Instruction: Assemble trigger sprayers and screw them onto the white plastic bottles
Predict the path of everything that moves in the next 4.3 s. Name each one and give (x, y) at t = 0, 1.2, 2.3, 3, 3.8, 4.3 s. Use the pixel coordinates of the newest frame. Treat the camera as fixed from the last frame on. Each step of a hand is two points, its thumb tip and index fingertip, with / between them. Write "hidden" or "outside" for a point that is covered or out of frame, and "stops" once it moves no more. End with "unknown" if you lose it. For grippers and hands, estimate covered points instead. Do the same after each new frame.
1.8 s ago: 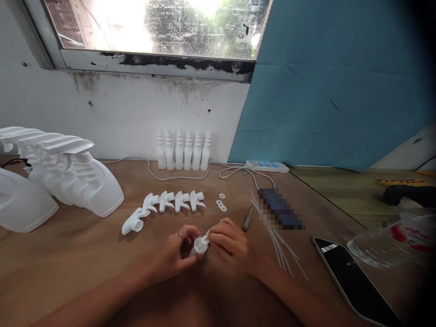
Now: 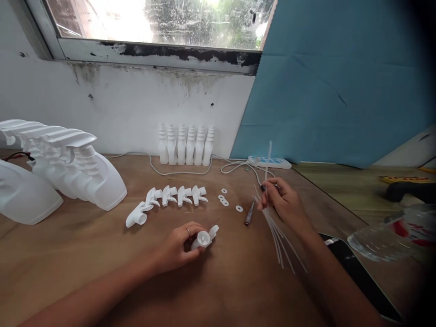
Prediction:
white trigger sprayer head: (204, 239) (199, 241) (228, 202) (263, 188) (271, 186) (271, 187)
white plastic bottle: (163, 146) (163, 146) (163, 146) (159, 143) (165, 163) (160, 167)
thin translucent dip tube: (268, 168) (213, 184) (199, 171) (223, 157) (221, 162) (219, 167)
left hand: (203, 249)/(209, 237) (204, 249)/(203, 245) (192, 175)/(192, 172) (161, 151)/(157, 149) (154, 176)/(156, 162) (149, 179)/(149, 164)
right hand: (264, 183)/(262, 186) (198, 210)/(211, 230) (230, 207)/(229, 203) (259, 189)/(263, 187) (266, 190)/(271, 186) (265, 192)/(271, 187)

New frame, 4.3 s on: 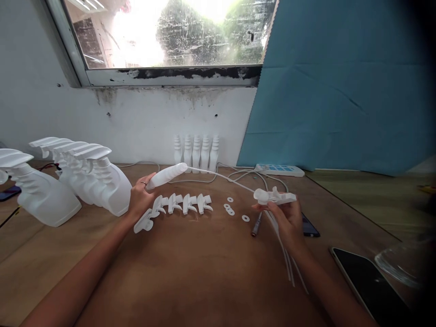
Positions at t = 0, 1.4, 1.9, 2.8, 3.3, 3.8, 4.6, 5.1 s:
white trigger sprayer head: (274, 196) hidden (206, 174) (194, 190) (193, 192) (196, 195) (75, 218) (8, 171)
white plastic bottle: (166, 176) (209, 221) (206, 228) (192, 236) (192, 237) (195, 242) (123, 256) (56, 208)
left hand: (156, 187)/(156, 173) (191, 235)/(197, 217) (190, 227)/(195, 214) (200, 185)/(199, 185) (198, 189)/(198, 189) (198, 188)/(198, 183) (111, 272)/(104, 251) (62, 220)/(51, 211)

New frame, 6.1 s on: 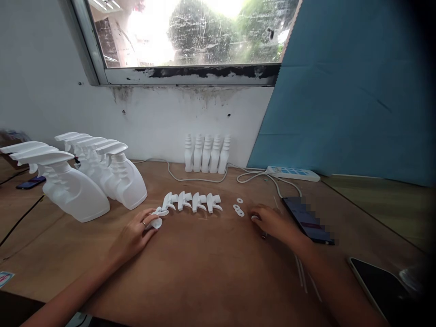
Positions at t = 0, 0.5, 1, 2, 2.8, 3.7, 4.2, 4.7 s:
white trigger sprayer head: (154, 222) (219, 241) (214, 239) (214, 236) (215, 236) (213, 237) (209, 237) (206, 240)
thin translucent dip tube: hidden hidden hidden hidden (283, 221) (224, 177) (230, 183) (215, 189)
small white ring gasket: (253, 217) (229, 219) (216, 234) hidden hidden hidden hidden hidden
left hand: (154, 228)/(159, 217) (218, 247)/(214, 235) (216, 247)/(214, 238) (213, 244)/(215, 245) (211, 245)/(217, 233) (211, 247)/(218, 235) (214, 246)/(216, 238) (214, 246)/(213, 242)
right hand: (256, 217)/(252, 220) (235, 220)/(234, 224) (226, 244)/(218, 245) (224, 247)/(209, 230) (285, 233)/(293, 240) (222, 189)/(211, 193) (214, 204)/(224, 222) (207, 215)/(221, 230)

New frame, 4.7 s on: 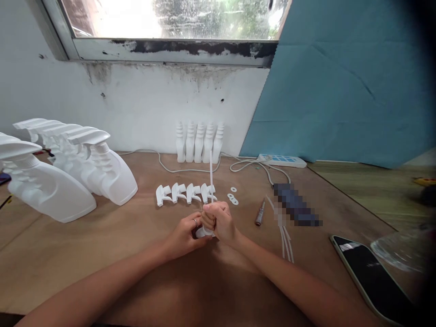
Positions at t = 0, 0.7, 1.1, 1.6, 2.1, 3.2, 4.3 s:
white trigger sprayer head: (204, 233) (210, 224) (232, 201) (272, 184) (287, 178) (250, 172) (222, 171)
white plastic bottle: (181, 144) (181, 144) (181, 144) (181, 144) (180, 147) (214, 212) (222, 224)
thin translucent dip tube: (211, 179) (201, 188) (190, 170) (229, 155) (232, 151) hidden hidden
left hand: (211, 237)/(209, 232) (209, 228)/(208, 218) (216, 198)/(215, 187) (183, 148)/(177, 144) (171, 157)/(172, 147) (199, 223)/(198, 205) (213, 169)/(216, 165)
right hand: (203, 207)/(218, 222) (214, 213)/(212, 195) (232, 206)/(233, 204) (269, 182)/(269, 182) (285, 177)/(288, 178) (241, 178)/(240, 165) (218, 192)/(208, 178)

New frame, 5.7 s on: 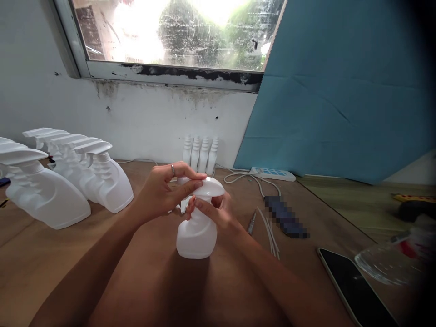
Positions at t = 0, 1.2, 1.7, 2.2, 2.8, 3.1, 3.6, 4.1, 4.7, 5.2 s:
white trigger sprayer head: (204, 188) hidden hidden (51, 160) stops
white trigger sprayer head: (159, 203) (159, 203) (159, 203) (159, 203) (158, 203) (154, 205) (195, 238) (199, 244) stops
white plastic bottle: (197, 233) hidden hidden (65, 209) stops
small white ring gasket: (229, 213) (229, 213) (229, 213) (229, 213) (230, 215) (231, 215) (223, 219) (206, 236) (203, 237) (202, 236)

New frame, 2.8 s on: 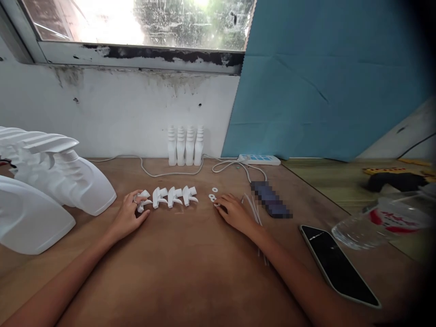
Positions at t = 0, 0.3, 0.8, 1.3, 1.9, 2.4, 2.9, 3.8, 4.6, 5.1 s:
white trigger sprayer head: (142, 201) (137, 204) (180, 233) (184, 238) stops
small white ring gasket: (217, 205) (217, 205) (208, 210) (190, 231) (187, 233) (187, 231) (185, 229) hidden (185, 231) (184, 232)
left hand: (148, 210)/(148, 202) (142, 205)/(138, 207) (182, 234)/(174, 238) (188, 242)/(185, 233) (184, 245)/(193, 239) (185, 244)/(192, 238) (185, 240)/(191, 236) (183, 244)/(189, 241) stops
right hand: (219, 206)/(213, 206) (219, 205)/(215, 204) (211, 210)/(208, 212) (199, 235)/(188, 235) (194, 241)/(186, 239) (194, 240)/(187, 237) (193, 238)/(186, 232) (194, 244)/(182, 232) (194, 243)/(181, 237) (194, 242)/(180, 239)

